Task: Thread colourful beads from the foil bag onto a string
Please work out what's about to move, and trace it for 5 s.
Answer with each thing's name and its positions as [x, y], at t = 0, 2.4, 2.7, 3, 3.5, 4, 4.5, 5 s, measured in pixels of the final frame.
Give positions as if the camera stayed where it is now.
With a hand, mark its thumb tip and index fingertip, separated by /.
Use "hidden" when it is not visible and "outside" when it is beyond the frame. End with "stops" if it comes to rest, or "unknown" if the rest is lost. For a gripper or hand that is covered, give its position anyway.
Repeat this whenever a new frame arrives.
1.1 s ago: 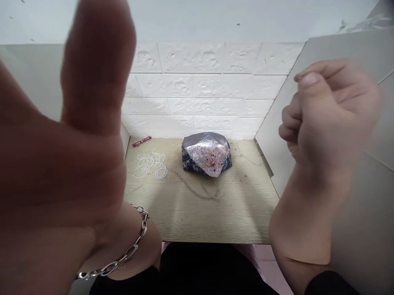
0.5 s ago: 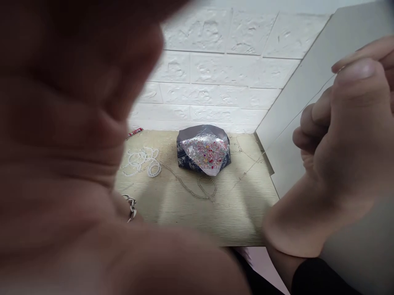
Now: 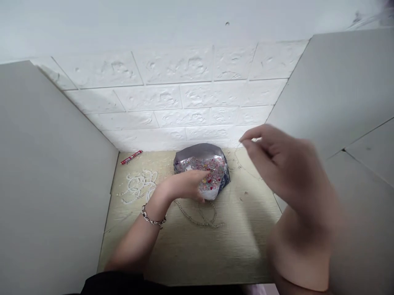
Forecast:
thin beading string with needle: [238, 146] hidden hidden hidden [217, 162] [212, 166] [219, 161] [212, 167]
left hand: [204, 200]/[211, 172] [193, 166]/[198, 172] [199, 169]/[202, 174] [180, 164]/[184, 169] [166, 164]/[168, 169] [168, 164]/[170, 169] [168, 164]/[171, 169] [172, 164]/[174, 168]

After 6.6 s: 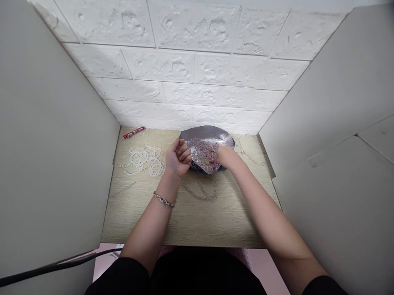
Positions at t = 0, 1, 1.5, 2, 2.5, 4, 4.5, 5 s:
thin beading string with needle: [217, 155] [214, 158] [213, 159] [224, 145] [212, 153] [192, 154] [213, 148] [211, 145]
left hand: [180, 139]/[182, 143] [181, 140]/[183, 144] [180, 140]/[182, 144] [181, 140]/[183, 144] [181, 140]/[183, 144] [188, 142]/[194, 140] [189, 143]/[194, 142] [195, 154]/[195, 163]

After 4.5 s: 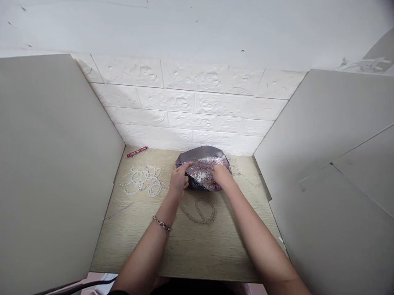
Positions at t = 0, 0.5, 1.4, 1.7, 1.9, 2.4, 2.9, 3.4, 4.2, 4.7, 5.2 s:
thin beading string with needle: [212, 168] [210, 165] [205, 160] [200, 165] [200, 170] [199, 171] [211, 158] [207, 161] [203, 170] [205, 170] [211, 159]
left hand: [189, 165]/[194, 163] [195, 175]/[194, 183] [200, 181]/[198, 189] [200, 181]/[198, 190] [200, 181]/[197, 190] [200, 181]/[198, 190] [201, 181]/[198, 189] [201, 182]/[199, 189] [198, 179]/[195, 189] stops

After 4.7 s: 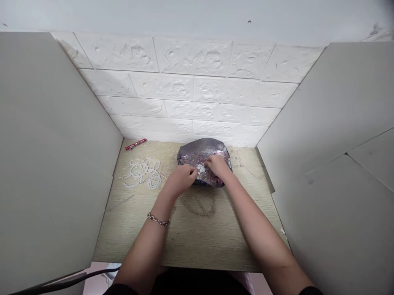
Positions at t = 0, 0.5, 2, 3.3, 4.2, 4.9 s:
thin beading string with needle: [205, 162] [211, 151] [200, 162] stops
right hand: [206, 162]/[207, 166] [212, 149]/[211, 156] [203, 163]/[201, 164] [204, 164]/[205, 168] [202, 163]/[202, 166] [202, 165]/[200, 166]

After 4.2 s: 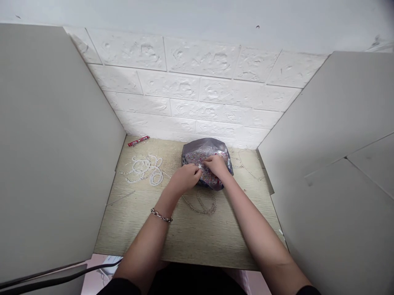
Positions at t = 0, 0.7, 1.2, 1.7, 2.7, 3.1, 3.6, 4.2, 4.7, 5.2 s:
thin beading string with needle: [203, 161] [202, 162] [210, 152] [199, 161] [200, 160] [201, 158] [200, 160] [206, 152] [211, 162] [209, 163]
left hand: [202, 170]/[198, 178] [202, 171]/[198, 178] [202, 171]/[198, 178] [202, 171]/[199, 178] [203, 171]/[200, 178] [202, 171]/[199, 178] [202, 173]/[199, 180] [203, 168]/[204, 173] [208, 165]/[210, 168] unknown
right hand: [203, 162]/[204, 165] [203, 164]/[201, 165] [212, 150]/[209, 154] [201, 162]/[197, 162] [201, 160]/[200, 163] [204, 161]/[201, 163] [202, 162]/[200, 161] [206, 151]/[205, 153] [214, 162]/[215, 163] [214, 163]/[214, 165]

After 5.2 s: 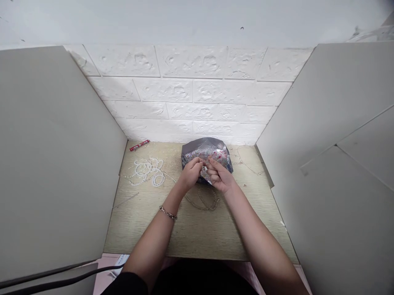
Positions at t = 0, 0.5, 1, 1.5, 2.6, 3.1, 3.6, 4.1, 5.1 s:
thin beading string with needle: [207, 161] [208, 160] [209, 160] [208, 160] [206, 160] [207, 162] [208, 162] [214, 156] [210, 160]

